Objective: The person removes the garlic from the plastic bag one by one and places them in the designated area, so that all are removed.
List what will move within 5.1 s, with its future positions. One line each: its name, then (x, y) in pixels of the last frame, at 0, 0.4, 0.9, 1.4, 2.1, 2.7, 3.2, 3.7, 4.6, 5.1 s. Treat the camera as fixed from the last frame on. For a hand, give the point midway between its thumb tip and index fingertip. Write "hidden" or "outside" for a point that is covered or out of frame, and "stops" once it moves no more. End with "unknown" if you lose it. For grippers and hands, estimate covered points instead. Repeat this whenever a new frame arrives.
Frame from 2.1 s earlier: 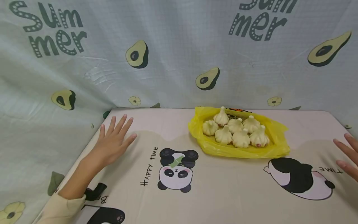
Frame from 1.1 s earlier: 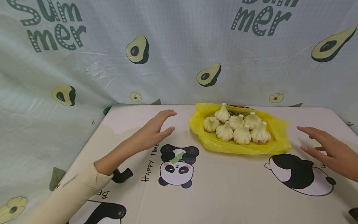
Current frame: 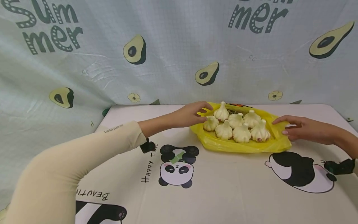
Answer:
white garlic bulb: (211, 124) (211, 124) (211, 123) (211, 124) (214, 117) (198, 111) (186, 116) (178, 116) (163, 116) (160, 112)
left hand: (208, 115) (209, 117) (209, 118) (213, 119) (217, 109) (198, 103) (186, 107) (177, 108) (162, 108) (158, 105)

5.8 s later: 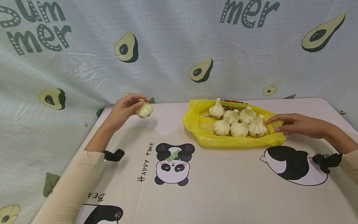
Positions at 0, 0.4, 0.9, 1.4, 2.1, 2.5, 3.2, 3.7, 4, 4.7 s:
left hand: (142, 102) (140, 104) (139, 104) (141, 105) (148, 100) (163, 103) (181, 103) (195, 107) (206, 109) (228, 114)

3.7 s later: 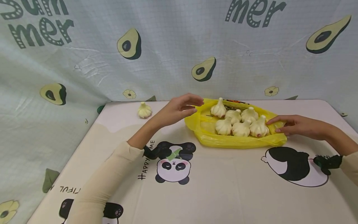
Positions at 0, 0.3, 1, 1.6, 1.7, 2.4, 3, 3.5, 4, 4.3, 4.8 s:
white garlic bulb: (223, 127) (223, 127) (223, 127) (221, 127) (221, 127) (221, 127) (223, 126) (221, 119) (209, 115) (201, 112) (186, 110)
left hand: (198, 106) (209, 109) (230, 114) (227, 122) (226, 123) (224, 122) (226, 120) (223, 113) (212, 109) (203, 105) (187, 101)

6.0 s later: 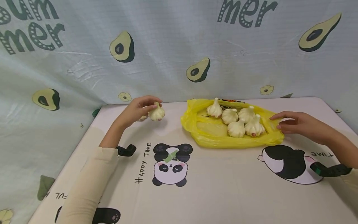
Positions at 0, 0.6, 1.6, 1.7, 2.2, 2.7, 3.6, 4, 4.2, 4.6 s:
white garlic bulb: (157, 113) (155, 112) (152, 115) (152, 115) (153, 113) (151, 114) stops
left hand: (157, 105) (154, 105) (151, 108) (150, 108) (151, 106) (148, 107) (148, 106) (159, 100) (172, 96) (196, 96)

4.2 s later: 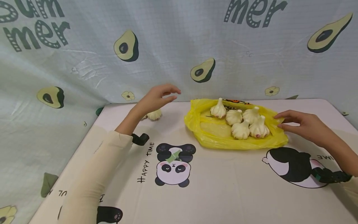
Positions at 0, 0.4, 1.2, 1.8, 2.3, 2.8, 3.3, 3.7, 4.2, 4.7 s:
white garlic bulb: (218, 110) (218, 110) (218, 110) (217, 115) (218, 114) (217, 115) (217, 117) (216, 117) (216, 114) (206, 116)
left hand: (176, 96) (201, 96) (223, 100) (222, 110) (219, 107) (220, 108) (221, 110) (220, 111) (220, 106) (210, 109)

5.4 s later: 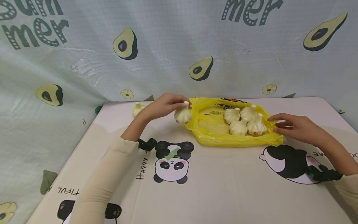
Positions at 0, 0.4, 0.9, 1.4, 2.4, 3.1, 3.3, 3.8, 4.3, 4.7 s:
white garlic bulb: (183, 114) (178, 114) (173, 112) (170, 112) stops
left hand: (186, 106) (181, 105) (175, 104) (172, 104) stops

